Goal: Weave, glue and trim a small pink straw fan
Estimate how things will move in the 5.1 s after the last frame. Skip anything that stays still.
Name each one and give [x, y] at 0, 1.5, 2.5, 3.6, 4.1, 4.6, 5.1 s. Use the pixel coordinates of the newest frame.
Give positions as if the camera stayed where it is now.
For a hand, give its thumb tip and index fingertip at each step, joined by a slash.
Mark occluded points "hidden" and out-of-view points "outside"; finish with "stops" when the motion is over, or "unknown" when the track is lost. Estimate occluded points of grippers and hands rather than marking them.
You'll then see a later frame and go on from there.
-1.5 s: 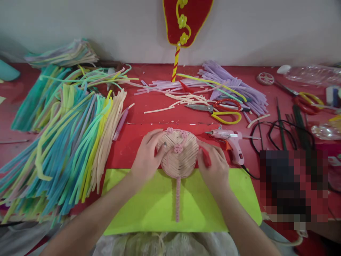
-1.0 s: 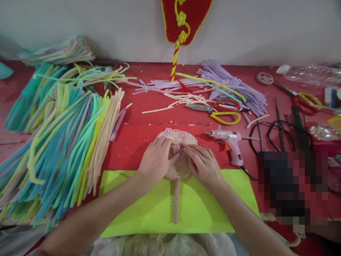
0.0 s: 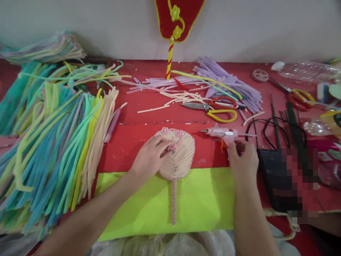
pink hot glue gun: [228, 137] [208, 147] [208, 146] [208, 147] [211, 147] [213, 146] [222, 146]
right hand: [230, 142]/[236, 142] [200, 157]/[211, 153] [204, 160]/[210, 154] [206, 160]/[210, 155] [209, 161]/[213, 155] [210, 160]/[214, 155] [210, 155]/[226, 153]

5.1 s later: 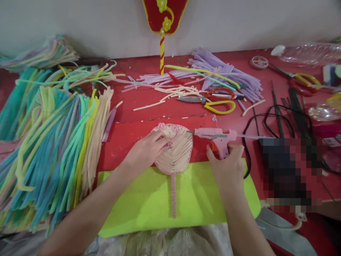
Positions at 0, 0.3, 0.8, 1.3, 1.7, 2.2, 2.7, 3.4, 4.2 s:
pink hot glue gun: [220, 137] [227, 133] [224, 133] [224, 133] [224, 133] [224, 133] [226, 133] [235, 132] [201, 146]
left hand: [169, 146]/[171, 146] [166, 147]/[169, 146] [161, 149]/[168, 145] [164, 155]/[169, 143] [171, 168]/[170, 149] [168, 166]/[170, 149] [144, 149]/[152, 140] [166, 150]/[170, 146] [165, 147]/[168, 144]
right hand: [208, 148]/[224, 145] [216, 141]/[234, 138] [192, 156]/[184, 148] [183, 155]/[173, 145] [181, 155]/[173, 145] [181, 157]/[173, 147] [221, 143]/[223, 137] [232, 143]/[240, 138] [195, 160]/[207, 152]

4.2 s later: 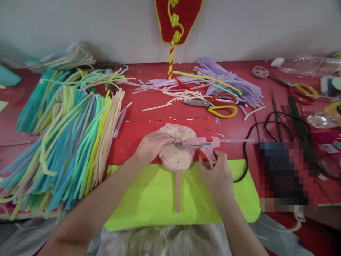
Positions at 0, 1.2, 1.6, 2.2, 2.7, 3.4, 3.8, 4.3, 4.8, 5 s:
right hand: [200, 158]/[211, 152] [203, 160]/[208, 153] [205, 159]/[209, 153] [199, 157]/[213, 152] [204, 159]/[210, 152] [206, 158]/[209, 151] [203, 159]/[213, 151] [205, 159]/[212, 151] stops

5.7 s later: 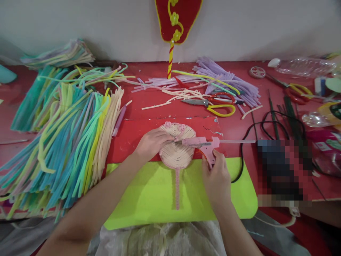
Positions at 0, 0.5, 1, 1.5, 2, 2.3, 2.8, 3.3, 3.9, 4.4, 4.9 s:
pink hot glue gun: [206, 145] [207, 146] [233, 132] [220, 106] [219, 108] [220, 109] [217, 111] [220, 110] [220, 116] stops
left hand: [172, 142]/[174, 141] [170, 145]/[175, 142] [172, 146]/[174, 144] [171, 145]/[174, 144] [172, 145]/[175, 144] [171, 145]/[175, 143] [166, 138]/[171, 134] [161, 137]/[168, 135] [171, 146]/[177, 144] stops
right hand: [205, 159]/[210, 150] [199, 157]/[212, 152] [230, 141]/[228, 142] [230, 117]/[215, 120] [228, 120]/[211, 124] [229, 120]/[213, 123] [219, 124]/[211, 125] [222, 124]/[215, 124] [221, 123]/[219, 130] stops

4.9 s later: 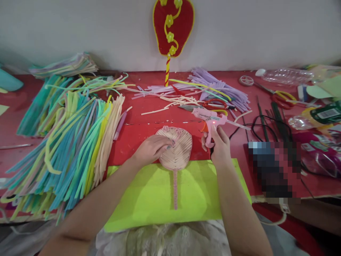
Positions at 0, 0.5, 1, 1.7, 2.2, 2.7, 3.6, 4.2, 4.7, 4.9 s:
pink hot glue gun: [211, 120] [209, 119] [213, 121] [209, 123] [209, 122] [209, 122] [208, 122] [205, 123] stops
right hand: [212, 127]/[212, 133] [210, 126]/[210, 130] [216, 127]/[209, 133] [201, 131]/[210, 131] [211, 127]/[205, 134] unknown

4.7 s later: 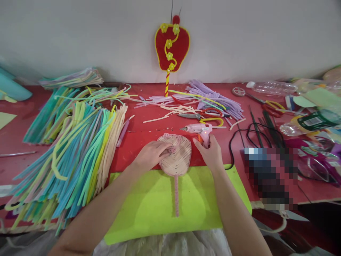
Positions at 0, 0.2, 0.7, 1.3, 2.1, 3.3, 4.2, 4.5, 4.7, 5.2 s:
pink hot glue gun: [202, 131] [203, 130] [213, 139] [206, 147] [207, 147] [202, 147] stops
right hand: [194, 140]/[202, 140] [194, 140]/[202, 140] [203, 148]/[212, 149] [200, 157]/[208, 150] [201, 157]/[209, 151] [199, 157]/[206, 149] stops

